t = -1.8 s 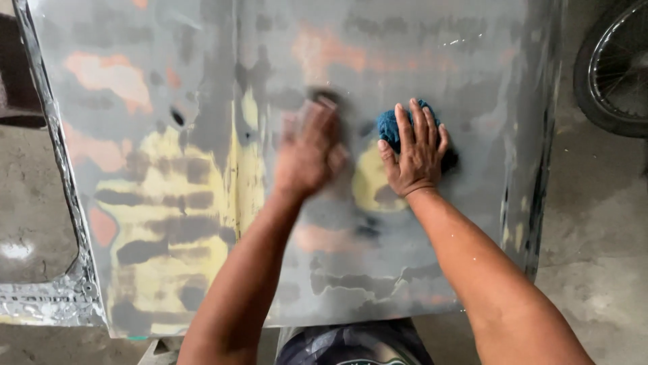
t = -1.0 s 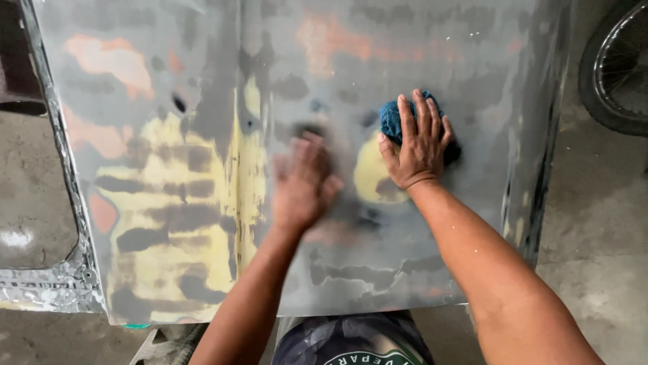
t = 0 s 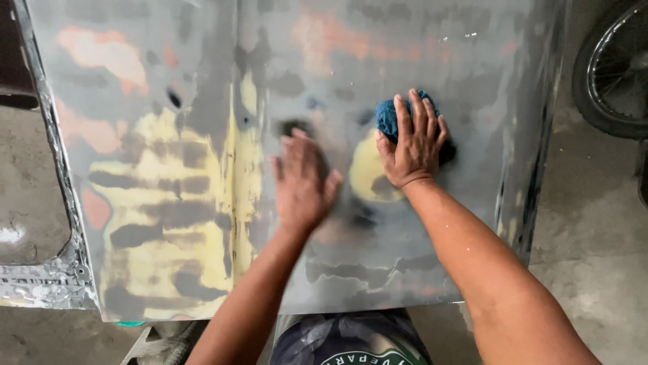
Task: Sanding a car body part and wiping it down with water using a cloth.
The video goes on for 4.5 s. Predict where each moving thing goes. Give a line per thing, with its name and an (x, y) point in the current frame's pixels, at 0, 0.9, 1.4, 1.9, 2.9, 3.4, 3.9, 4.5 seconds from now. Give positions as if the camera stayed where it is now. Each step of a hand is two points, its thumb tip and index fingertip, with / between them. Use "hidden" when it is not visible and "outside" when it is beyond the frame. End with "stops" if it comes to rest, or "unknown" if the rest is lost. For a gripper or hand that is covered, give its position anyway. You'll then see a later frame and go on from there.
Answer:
black sanding block: (300, 144) (308, 141) (360, 164) (348, 118) (260, 114) (298, 146) (339, 197) (348, 222)
left hand: (339, 172)/(308, 136) (349, 177)/(319, 135) (373, 208)/(360, 156) (361, 172)/(360, 120) (308, 142)/(275, 109) (336, 176)/(308, 142) (368, 244)/(352, 203) (365, 268)/(362, 223)

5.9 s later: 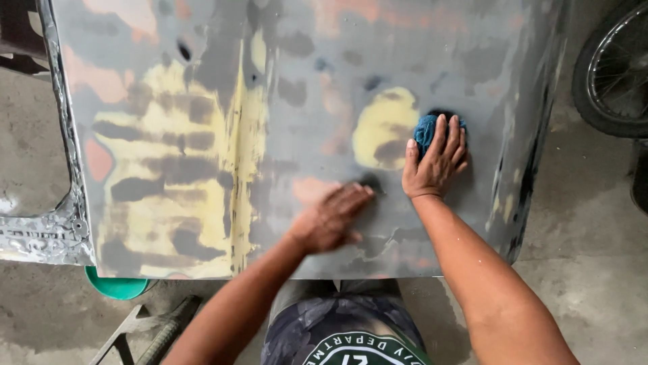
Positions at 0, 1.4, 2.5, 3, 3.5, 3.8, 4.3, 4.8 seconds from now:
black sanding block: (357, 194) (381, 175) (438, 208) (442, 193) (448, 180) (389, 126) (425, 147) (414, 190)
crumpled blue cloth: (438, 136) (496, 154) (492, 153) stops
left hand: (364, 240)/(366, 192) (417, 212)/(388, 172) (452, 260)/(450, 219) (453, 249)/(453, 202) (449, 225)/(449, 175) (426, 161)/(399, 122) (449, 195)/(431, 151) (439, 238)/(422, 190)
right hand: (411, 142)/(443, 116) (472, 156)/(503, 136) (469, 159)/(495, 136) (469, 159)/(496, 135) (471, 158)/(496, 135) (469, 160)/(495, 136) (469, 161)/(495, 137) (464, 161)/(493, 137)

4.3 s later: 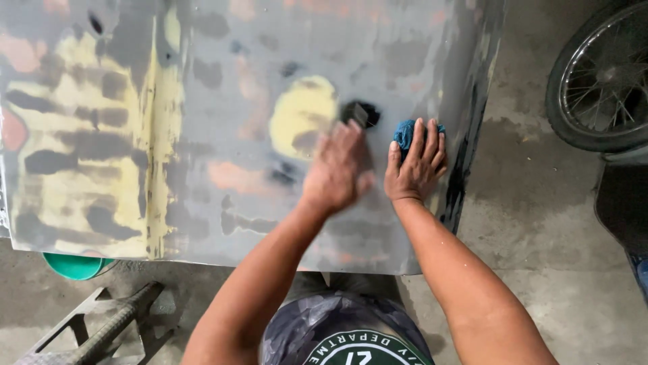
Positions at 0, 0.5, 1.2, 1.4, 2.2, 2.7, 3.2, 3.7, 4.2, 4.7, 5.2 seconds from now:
black sanding block: (349, 127) (342, 172) (267, 145) (266, 148) (282, 157) (304, 159) (312, 166) (314, 167) (319, 165) (317, 165) (251, 134)
left hand: (372, 177)/(356, 131) (364, 223)/(351, 172) (301, 178)/(278, 145) (310, 172)/(274, 141) (306, 191)/(293, 154) (321, 198)/(312, 162) (327, 209)/(324, 174) (331, 208)/(322, 169) (332, 210)/(329, 170) (330, 210)/(327, 173) (276, 175)/(267, 142)

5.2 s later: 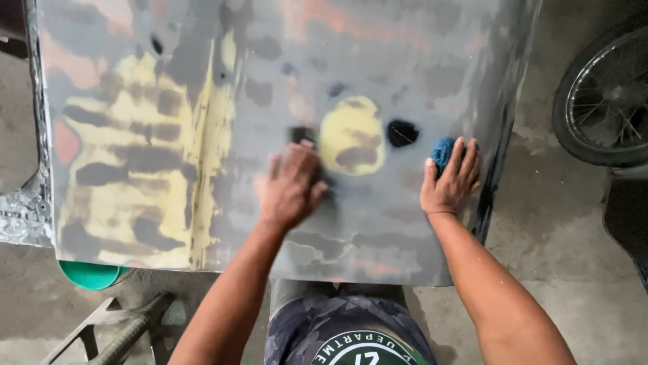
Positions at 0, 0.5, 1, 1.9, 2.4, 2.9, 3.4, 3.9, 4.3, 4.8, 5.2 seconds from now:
black sanding block: (301, 148) (251, 156) (248, 167) (249, 170) (255, 79) (249, 40) (267, 31) (286, 48) (257, 25) (276, 47) (264, 76)
crumpled blue cloth: (450, 156) (349, 60) (302, 79) (318, 78) (389, 72) (425, 72) stops
left hand: (323, 187)/(314, 155) (280, 193)/(264, 159) (274, 204)/(260, 171) (272, 206)/(260, 173) (292, 118)/(268, 80) (292, 93)/(277, 59) (311, 77)/(287, 34) (320, 92)/(293, 50) (299, 64)/(272, 28) (315, 93)/(295, 56) (294, 110)/(275, 77)
right hand: (429, 161)/(461, 139) (323, 76)/(346, 39) (305, 90)/(295, 66) (301, 117)/(299, 83) (380, 101)/(404, 69) (391, 95)/(422, 69) (390, 95)/(421, 70) (392, 97)/(421, 72) (389, 95)/(418, 72) (386, 95)/(417, 72) (383, 96)/(414, 73)

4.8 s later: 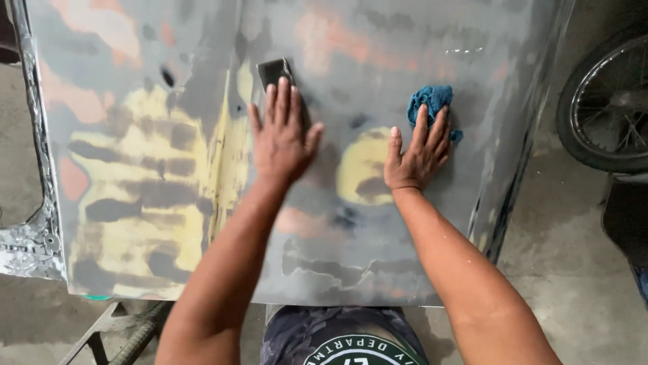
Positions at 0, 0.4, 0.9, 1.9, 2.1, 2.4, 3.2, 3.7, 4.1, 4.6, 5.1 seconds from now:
black sanding block: (278, 84) (266, 114) (242, 153) (248, 183) (357, 220) (257, 174) (305, 187) (276, 193) (338, 228) (284, 227) (229, 241)
crumpled blue cloth: (431, 108) (432, 108) (427, 111) (446, 150) (436, 144) (436, 150) (441, 149) (440, 147) (436, 145) (442, 141) (265, 166)
left hand: (322, 130)/(298, 92) (300, 147)/(278, 114) (286, 184)/(261, 152) (296, 209)/(259, 178) (362, 263)/(355, 221) (302, 196)/(275, 169) (327, 226)/(317, 190) (301, 223)/(284, 189) (352, 267)/(350, 233) (303, 263)/(295, 229) (253, 280)/(240, 245)
right hand: (394, 128)/(426, 104) (391, 129)/(424, 105) (388, 131)/(421, 106) (417, 170)/(439, 145) (404, 172)/(429, 145) (404, 174)/(431, 147) (406, 176)/(433, 147) (406, 174)/(433, 146) (404, 171)/(432, 143) (408, 164)/(444, 135) (264, 195)/(254, 165)

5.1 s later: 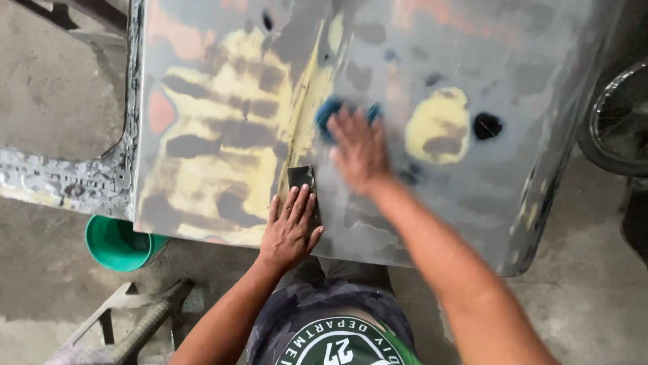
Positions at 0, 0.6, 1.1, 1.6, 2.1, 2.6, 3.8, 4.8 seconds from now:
black sanding block: (301, 189) (299, 188) (361, 172) (402, 158) (402, 130) (408, 85) outside (338, 14)
crumpled blue cloth: (342, 120) (390, 156) (448, 114) (459, 63) (458, 63) (459, 62) (462, 62) (462, 66)
left hand: (321, 229)/(311, 194) (318, 233)/(311, 194) (366, 206)/(358, 168) (389, 188)/(399, 156) (386, 173)/(408, 141) (397, 130)/(413, 95) (373, 26)/outside (369, 64)/(351, 27)
right hand: (335, 150)/(334, 117) (361, 190)/(379, 160) (421, 140)/(448, 111) (426, 92)/(455, 62) (433, 88)/(455, 63) (436, 86)/(454, 63) (436, 88)/(458, 63) (435, 94)/(457, 68)

